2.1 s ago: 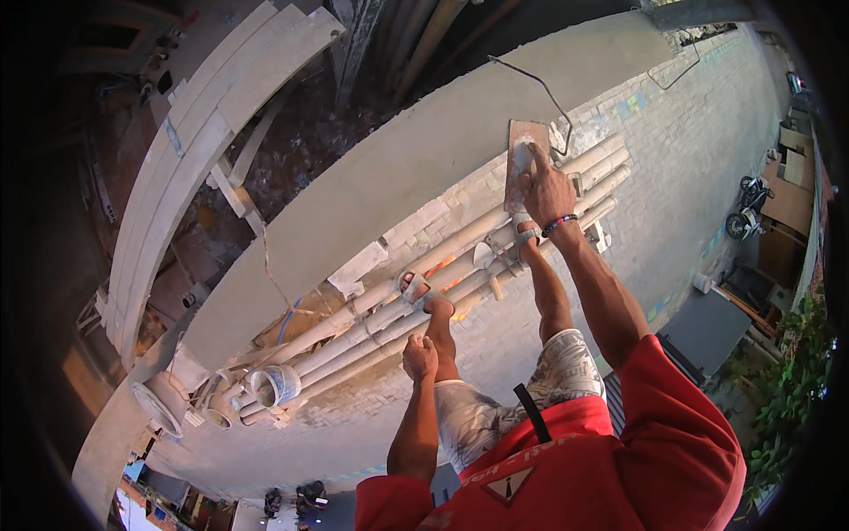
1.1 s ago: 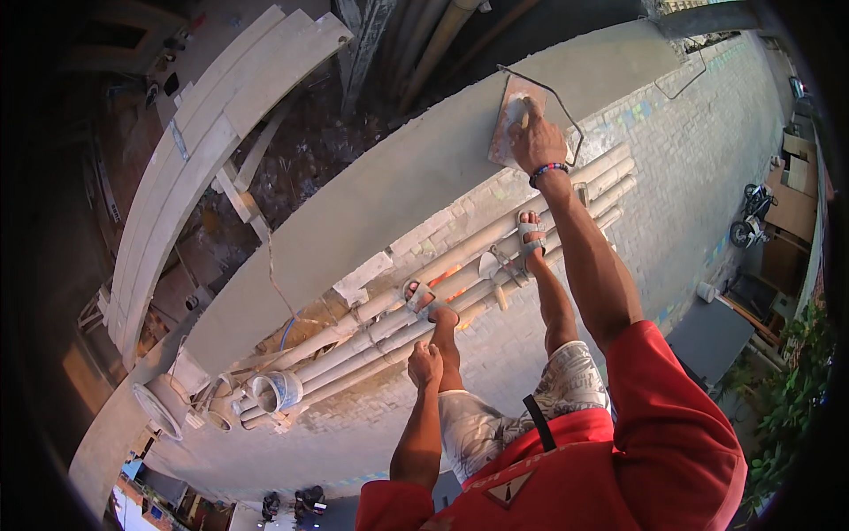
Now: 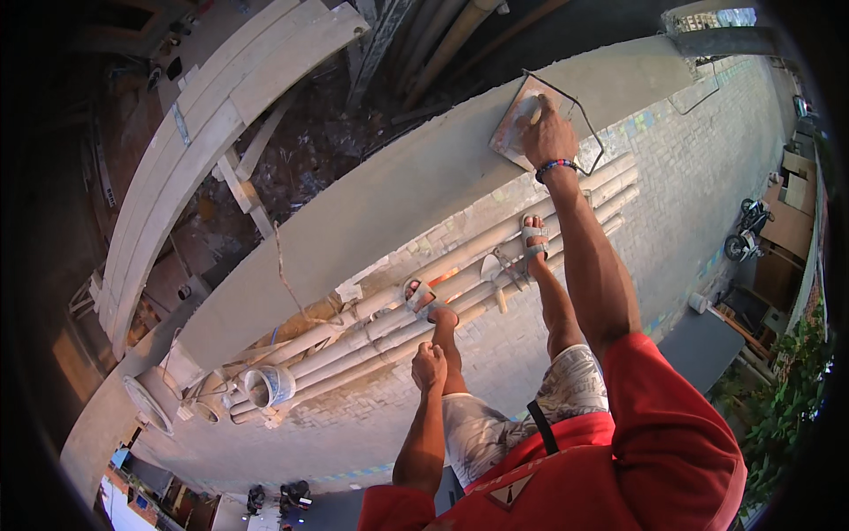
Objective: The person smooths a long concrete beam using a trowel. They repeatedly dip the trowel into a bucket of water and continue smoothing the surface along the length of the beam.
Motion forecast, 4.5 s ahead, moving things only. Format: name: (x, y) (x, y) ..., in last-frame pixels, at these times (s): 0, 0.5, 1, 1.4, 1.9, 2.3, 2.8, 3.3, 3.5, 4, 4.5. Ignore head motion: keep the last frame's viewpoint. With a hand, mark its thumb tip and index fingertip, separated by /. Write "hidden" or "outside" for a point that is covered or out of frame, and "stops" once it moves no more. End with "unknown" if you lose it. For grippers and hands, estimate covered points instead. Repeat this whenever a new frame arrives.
rectangular wooden float trowel: (531, 122) (504, 129) (453, 170) (467, 191) (496, 197) (477, 183) (499, 155) (492, 198) (492, 167) (520, 195) (475, 184)
right hand: (525, 122)/(540, 99) (504, 150)/(513, 117) (468, 176)/(465, 143) (483, 202)/(475, 169) (492, 214)/(484, 183) (479, 212)/(474, 179) (510, 175)/(506, 139) (503, 214)/(493, 179) (504, 192)/(497, 157) (521, 209)/(513, 176) (489, 209)/(481, 177)

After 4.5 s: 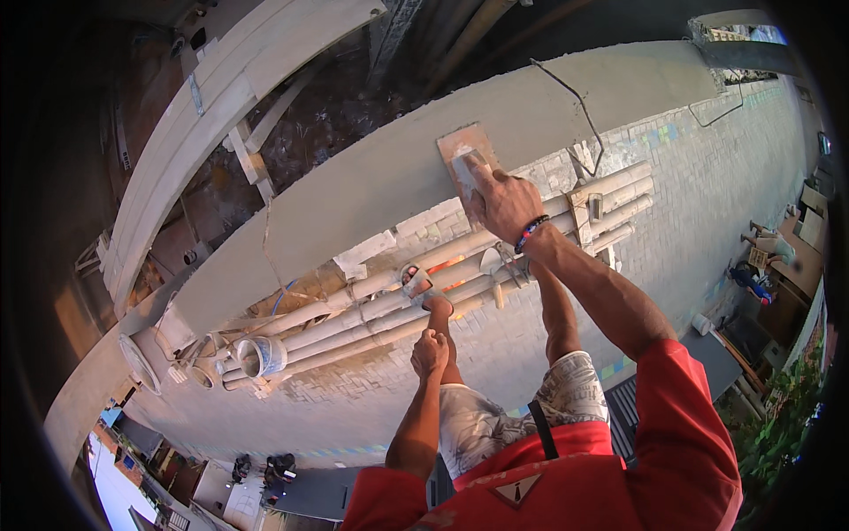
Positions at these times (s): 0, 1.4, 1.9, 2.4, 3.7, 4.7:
rectangular wooden float trowel: (474, 173) (511, 136) (481, 203) (515, 169) (512, 181) (571, 257)
left hand: (441, 334)/(434, 333) (442, 334)/(436, 332) (443, 333)/(436, 332) (444, 333)/(437, 332) (452, 311)/(447, 298) (495, 221)/(458, 186)
right hand: (486, 200)/(481, 167) (509, 156)/(506, 121) (495, 213)/(485, 181) (515, 195)/(509, 158) (511, 202)/(508, 163) (580, 266)/(577, 231)

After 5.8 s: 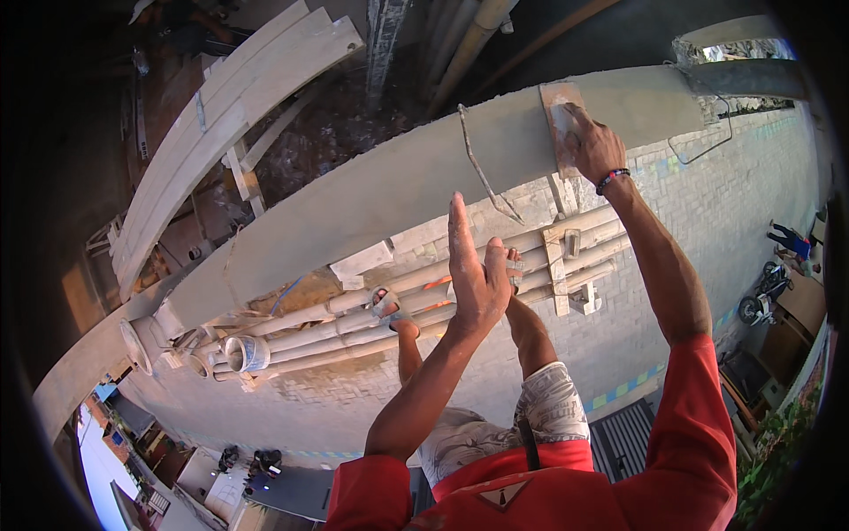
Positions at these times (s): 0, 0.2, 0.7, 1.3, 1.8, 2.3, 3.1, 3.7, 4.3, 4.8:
rectangular wooden float trowel: (566, 129) (510, 172) (587, 144) (542, 135) (563, 150) (482, 244) (451, 198) (436, 203) (414, 214) (419, 240)
left hand: (491, 242)/(455, 199) (510, 243)/(464, 207) (520, 238)/(475, 201) (556, 222)/(518, 183) (486, 311)/(461, 288) (406, 361)/(391, 344) (390, 364)/(379, 354) stops
right hand: (561, 145)/(560, 117) (522, 182)/(515, 152) (584, 154)/(581, 127) (556, 148)/(551, 120) (579, 156)/(572, 125) (493, 253)/(498, 213) (454, 205)/(446, 172) (436, 220)/(432, 186) (422, 233)/(418, 204) (419, 252)/(410, 220)

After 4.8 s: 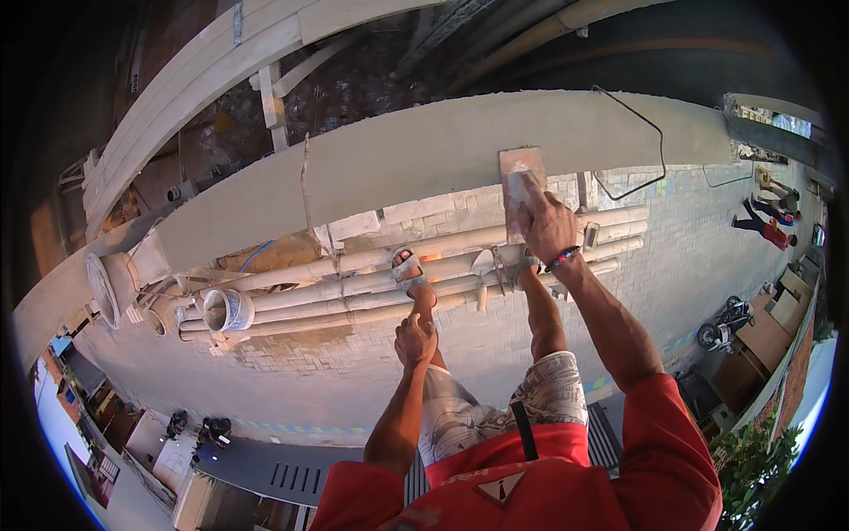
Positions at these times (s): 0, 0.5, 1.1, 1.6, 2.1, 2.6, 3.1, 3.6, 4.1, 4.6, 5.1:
rectangular wooden float trowel: (524, 194) (558, 185) (574, 139) (516, 154) (583, 136) (601, 178) (586, 132) (606, 167) (535, 210) (581, 126) (619, 147)
right hand: (520, 205)/(520, 172) (570, 190)/(579, 160) (572, 152)/(579, 126) (522, 162)/(522, 139) (590, 148)/(588, 120) (599, 192)/(610, 167) (593, 134)/(595, 109) (611, 178)/(621, 155) (541, 211)/(550, 181) (579, 114)/(596, 106) (621, 137)/(634, 129)

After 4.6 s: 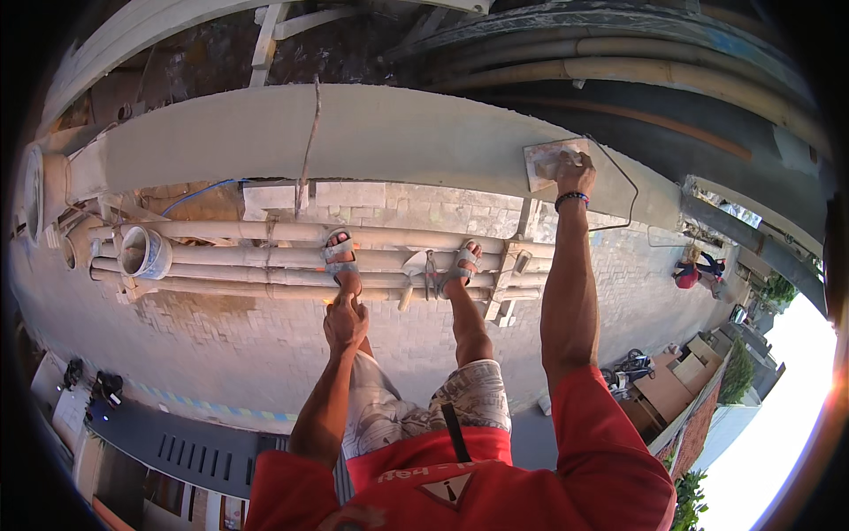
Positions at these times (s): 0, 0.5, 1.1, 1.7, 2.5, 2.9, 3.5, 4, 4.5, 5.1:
rectangular wooden float trowel: (557, 163) (583, 191) (564, 199) (525, 186) (547, 184) (504, 193) (529, 198) (471, 195) (517, 152) (531, 188)
left hand: (361, 305)/(350, 295) (361, 307)/(351, 296) (356, 306)/(346, 295) (352, 302)/(342, 292) (350, 298)/(339, 289) (351, 294)/(340, 285) (347, 291)/(337, 281) (350, 292)/(338, 282) (351, 299)/(341, 290) (358, 310)/(348, 301)
right hand: (560, 153)/(575, 151) (589, 184)/(602, 180) (571, 195)/(586, 186) (534, 190)/(549, 176) (553, 185)/(570, 178) (516, 194)/(530, 180) (533, 197)/(549, 185) (472, 206)/(487, 176) (522, 157)/(534, 136) (535, 194)/(537, 166)

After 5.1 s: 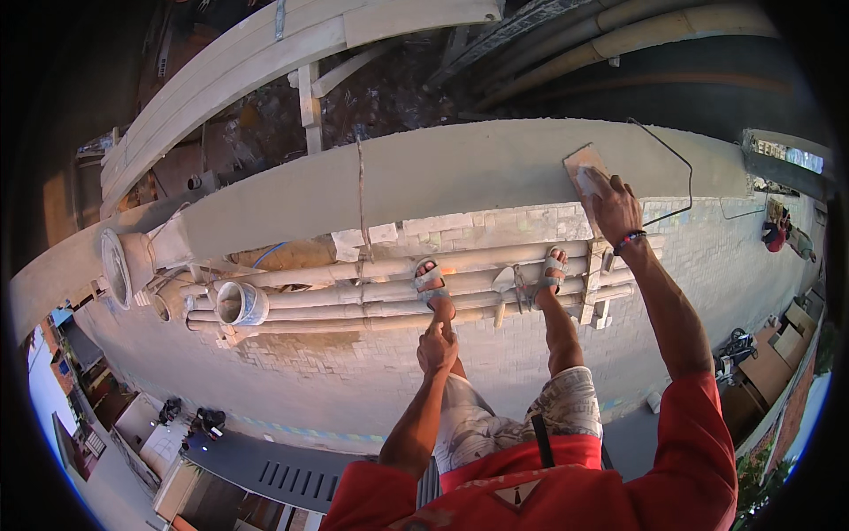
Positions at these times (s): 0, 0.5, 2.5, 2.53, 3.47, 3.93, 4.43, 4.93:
rectangular wooden float trowel: (590, 189) (487, 142) (511, 141) (512, 158) (641, 330) (686, 174) (680, 160) (640, 167)
left hand: (450, 332)/(439, 325) (454, 331)/(443, 323) (460, 324)/(446, 316) (459, 325)/(445, 317) (467, 306)/(454, 290) (590, 239)/(587, 193) (600, 206)/(592, 163) (606, 196)/(588, 156)
right hand: (595, 194)/(590, 165) (489, 148)/(487, 125) (515, 154)/(515, 122) (512, 166)/(512, 134) (645, 330)/(648, 324) (688, 181)/(700, 171) (679, 162)/(693, 153) (649, 180)/(660, 160)

